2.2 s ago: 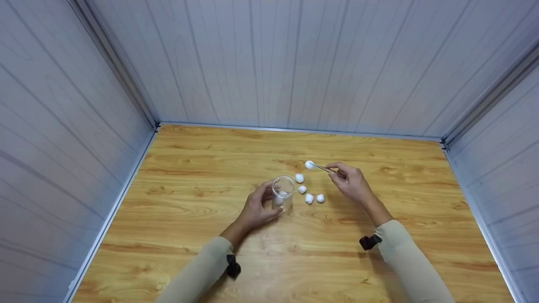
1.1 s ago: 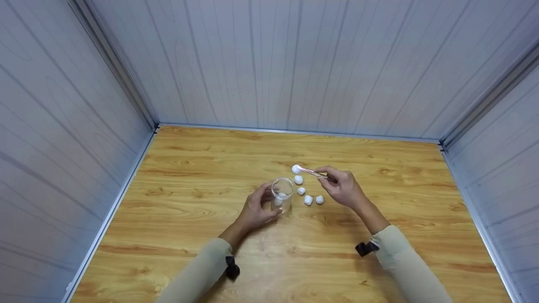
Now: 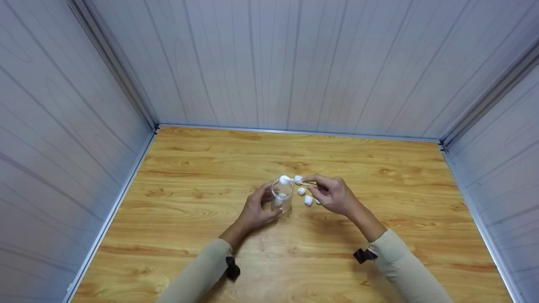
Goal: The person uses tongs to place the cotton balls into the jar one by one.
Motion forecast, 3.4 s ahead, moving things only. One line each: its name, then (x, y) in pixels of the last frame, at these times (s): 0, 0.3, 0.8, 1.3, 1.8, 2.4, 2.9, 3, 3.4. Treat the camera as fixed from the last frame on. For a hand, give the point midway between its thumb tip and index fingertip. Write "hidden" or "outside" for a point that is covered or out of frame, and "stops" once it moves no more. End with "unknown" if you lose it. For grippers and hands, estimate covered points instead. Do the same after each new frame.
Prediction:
small tongs: (302, 183) (302, 183) (302, 185) (311, 183) (318, 179) stops
white cotton ball: (284, 179) (285, 200) stops
right hand: (302, 184) (302, 185) (304, 185) (310, 181) (318, 181) (321, 180) (319, 180) stops

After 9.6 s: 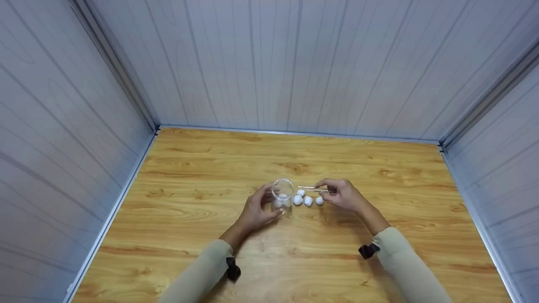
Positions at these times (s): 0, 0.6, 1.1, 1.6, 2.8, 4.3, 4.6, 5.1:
small tongs: (314, 189) (314, 199) (314, 199) (317, 189) (316, 174) (306, 179) (314, 176) (320, 175)
white cotton ball: (298, 200) (298, 200) (299, 201) (301, 190) (299, 173) (282, 206) stops
right hand: (315, 189) (313, 199) (312, 200) (318, 190) (319, 176) (308, 181) (316, 178) (322, 176)

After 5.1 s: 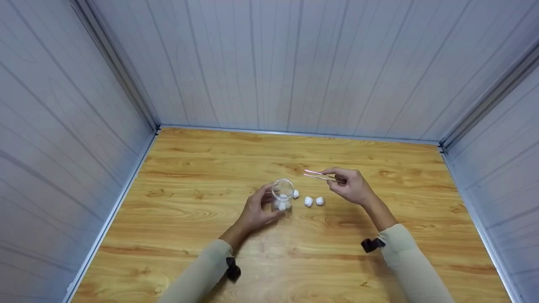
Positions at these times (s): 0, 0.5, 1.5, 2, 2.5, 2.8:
small tongs: (320, 175) (319, 182) (310, 193) stops
right hand: (322, 177) (319, 182) (308, 194) (310, 196) (311, 196) (313, 192)

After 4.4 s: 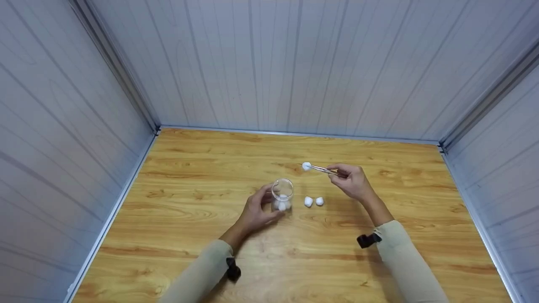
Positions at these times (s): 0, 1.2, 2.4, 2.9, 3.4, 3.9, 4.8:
small tongs: (323, 170) (304, 181) (309, 183) (326, 184) (330, 187) (334, 196) (335, 202)
white cotton ball: (307, 166) (286, 178) (284, 200) stops
right hand: (325, 171) (306, 182) (312, 183) (326, 185) (329, 189) (334, 197) (334, 203)

